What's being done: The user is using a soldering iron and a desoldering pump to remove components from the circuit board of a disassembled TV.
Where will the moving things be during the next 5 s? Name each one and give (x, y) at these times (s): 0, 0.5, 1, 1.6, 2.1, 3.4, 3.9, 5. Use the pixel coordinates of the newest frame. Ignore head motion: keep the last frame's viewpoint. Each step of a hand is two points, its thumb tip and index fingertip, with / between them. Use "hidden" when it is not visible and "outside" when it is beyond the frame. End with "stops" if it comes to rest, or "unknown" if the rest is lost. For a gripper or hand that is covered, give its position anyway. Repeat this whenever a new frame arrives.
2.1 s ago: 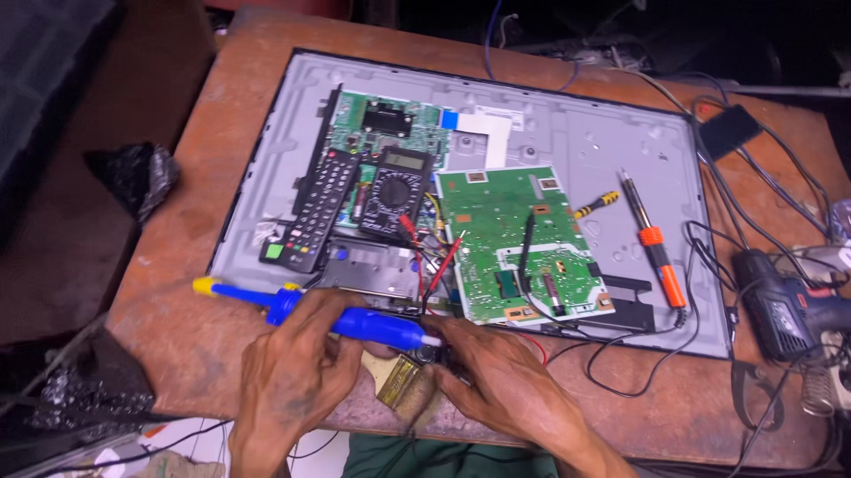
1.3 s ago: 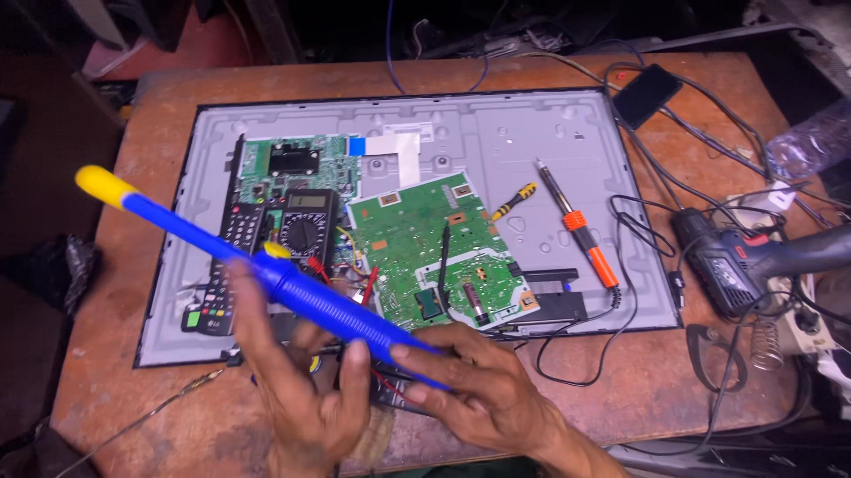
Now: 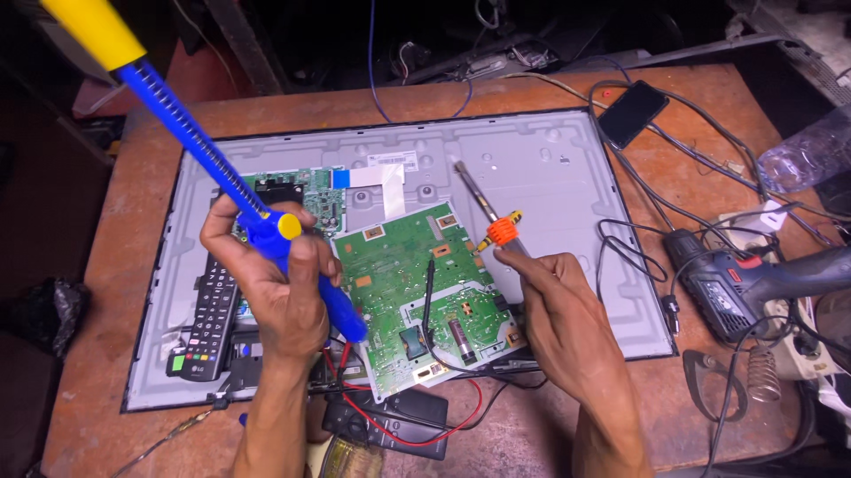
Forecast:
blue and yellow desoldering pump: (277, 235) (237, 227) (252, 222) (272, 216) (281, 217) (261, 214) (324, 320) (346, 440)
orange soldering iron: (503, 232) (427, 276) (450, 259) (435, 291) (432, 290) (428, 307) (466, 242) (463, 380)
left hand: (299, 238)/(249, 204) (213, 241)/(228, 184) (241, 234)/(250, 187) (270, 223)/(271, 186) (278, 226)/(281, 187) (250, 217)/(270, 180) (368, 333)/(334, 288) (372, 392)/(345, 408)
right hand: (533, 286)/(500, 253) (500, 334)/(452, 295) (459, 312)/(466, 279) (466, 306)/(445, 286) (463, 304)/(442, 286) (455, 317)/(450, 313) (495, 270)/(484, 237) (531, 453)/(482, 398)

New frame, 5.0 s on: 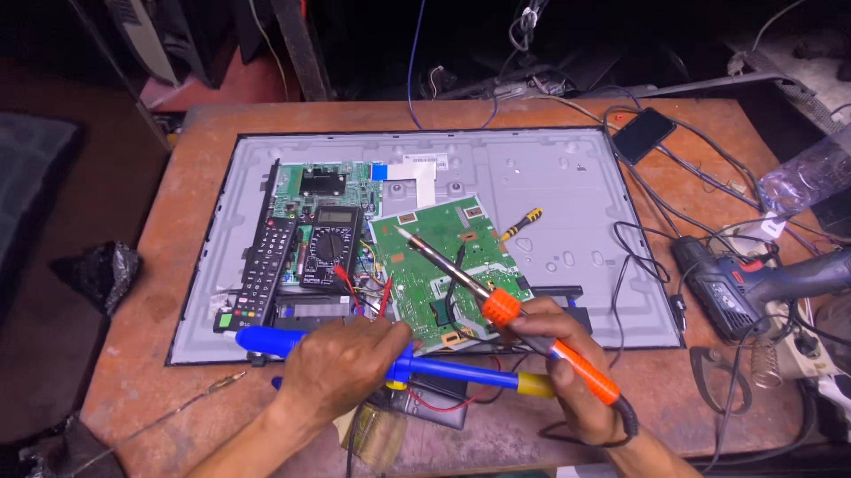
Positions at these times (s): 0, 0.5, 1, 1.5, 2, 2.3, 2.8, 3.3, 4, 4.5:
blue and yellow desoldering pump: (392, 365) (424, 377) (383, 370) (407, 345) (354, 307) (341, 216) (347, 192) (349, 193) (359, 190) (366, 189)
orange soldering iron: (501, 308) (470, 304) (445, 297) (529, 228) (512, 259) (480, 307) (473, 298) (471, 291) (462, 272) (468, 278)
left hand: (411, 337)/(386, 350) (435, 357)/(443, 356) (471, 353)/(468, 348) (416, 365)/(412, 327) (385, 335)/(376, 289) (358, 224)/(355, 193) (357, 196)/(341, 161) (362, 196)/(345, 162) (377, 192)/(353, 158) (384, 190)/(359, 153)
right hand: (560, 363)/(514, 331) (525, 363)/(484, 326) (489, 359)/(459, 320) (570, 281)/(542, 246) (518, 291)/(519, 261) (498, 318)/(496, 298) (488, 310)/(487, 290) (487, 299)/(484, 282) (470, 275)/(461, 267) (475, 282)/(464, 275)

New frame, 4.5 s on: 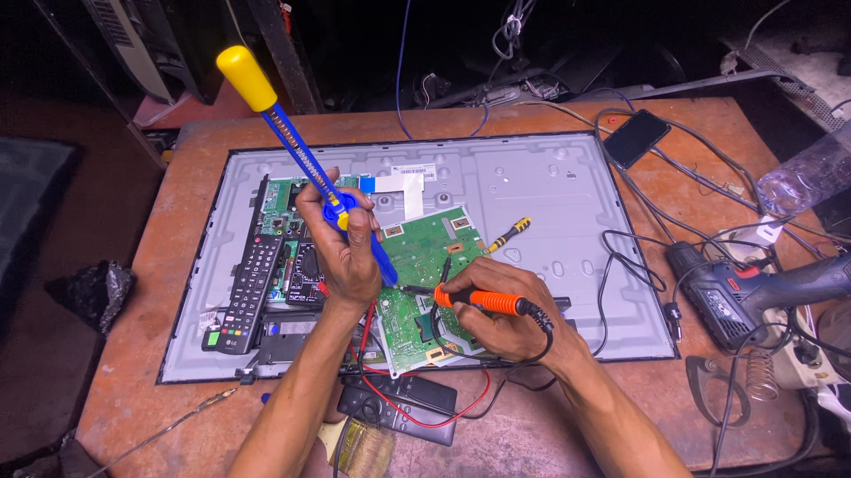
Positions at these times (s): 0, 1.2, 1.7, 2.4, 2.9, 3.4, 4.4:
blue and yellow desoldering pump: (342, 210) (351, 341) (423, 458) (444, 412) (444, 392) (406, 420) (336, 353)
orange soldering iron: (447, 296) (476, 291) (481, 345) (407, 324) (420, 290) (438, 336) (484, 291)
left hand: (357, 212)/(335, 174) (383, 369)/(366, 329) (419, 476)/(436, 436) (445, 424)/(460, 378) (454, 410)/(454, 355) (409, 449)/(417, 394) (384, 360)/(351, 339)
right hand: (454, 301)/(444, 293) (495, 310)/(487, 288) (534, 376)/(504, 342) (443, 353)/(418, 322) (448, 328)/(430, 298) (470, 387)/(451, 355) (510, 303)/(505, 285)

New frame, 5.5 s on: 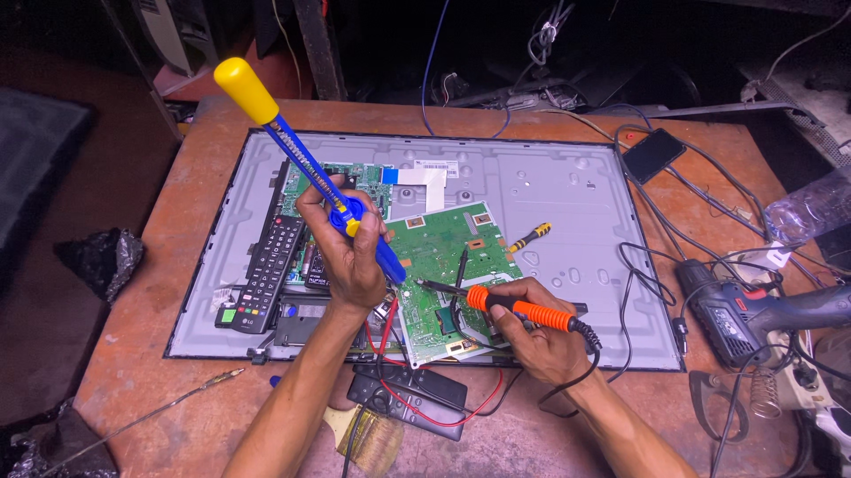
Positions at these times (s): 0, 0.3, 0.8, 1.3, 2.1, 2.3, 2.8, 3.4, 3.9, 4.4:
blue and yellow desoldering pump: (348, 215) (344, 216) (351, 214) (357, 212) (362, 210) (362, 209) (366, 210) (361, 212) stops
orange soldering iron: (479, 297) (478, 298) (470, 292) (467, 283) (472, 297) stops
left hand: (368, 214)/(337, 180) (365, 215)/(333, 179) (364, 217)/(339, 178) (370, 218)/(347, 181) (373, 219)/(355, 176) (372, 219)/(354, 176) (376, 220)/(359, 176) (370, 225)/(353, 182) (362, 225)/(346, 181) (362, 226)/(345, 181)
right hand: (496, 305)/(490, 291) (494, 306)/(489, 291) (484, 302)/(475, 288) (480, 298)/(477, 281) (484, 311)/(476, 297) (484, 308)/(476, 295) stops

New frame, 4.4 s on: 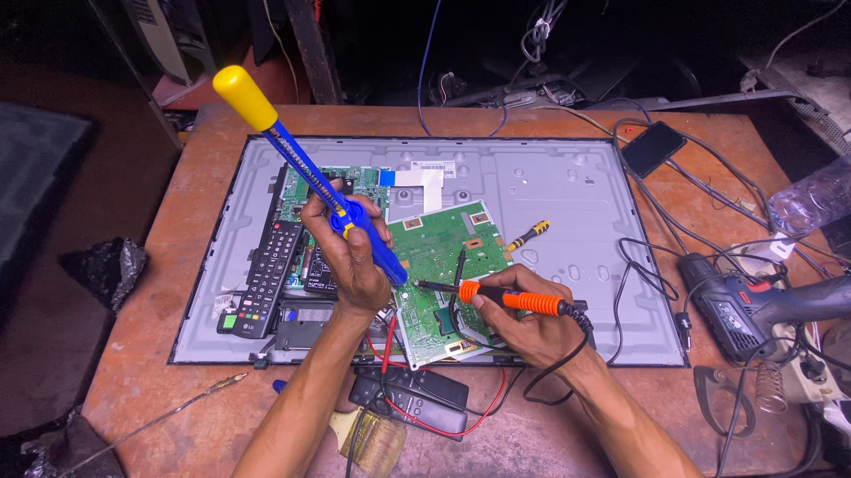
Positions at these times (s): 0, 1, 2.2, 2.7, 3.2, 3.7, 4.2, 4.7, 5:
orange soldering iron: (471, 292) (471, 299) (477, 300) (477, 300) (473, 297) (474, 293) (488, 291) (481, 296) (476, 296)
right hand: (481, 303)/(482, 290) (482, 309)/(479, 297) (489, 308)/(489, 295) (490, 307)/(487, 295) (483, 304)/(482, 291) (483, 299)/(484, 291) (498, 296)/(504, 289) (485, 307)/(488, 295) (487, 300)/(490, 296)

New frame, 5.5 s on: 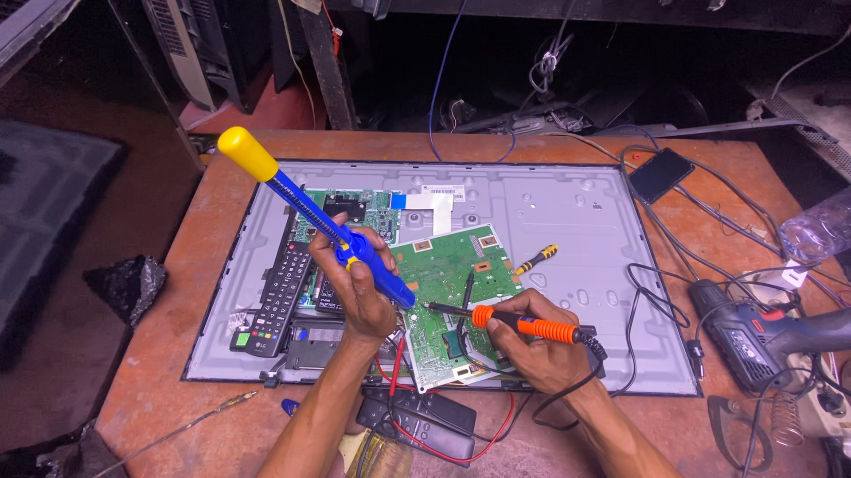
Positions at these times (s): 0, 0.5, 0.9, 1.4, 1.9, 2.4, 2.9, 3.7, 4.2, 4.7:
right hand: (492, 321)/(497, 317) (495, 321)/(495, 316) (492, 326)/(491, 315) (491, 326)/(489, 315) (495, 324)/(492, 313) (494, 323)/(493, 312) (494, 325)/(492, 314) (491, 324)/(488, 315) (492, 321)/(493, 309) (502, 307)/(501, 302)

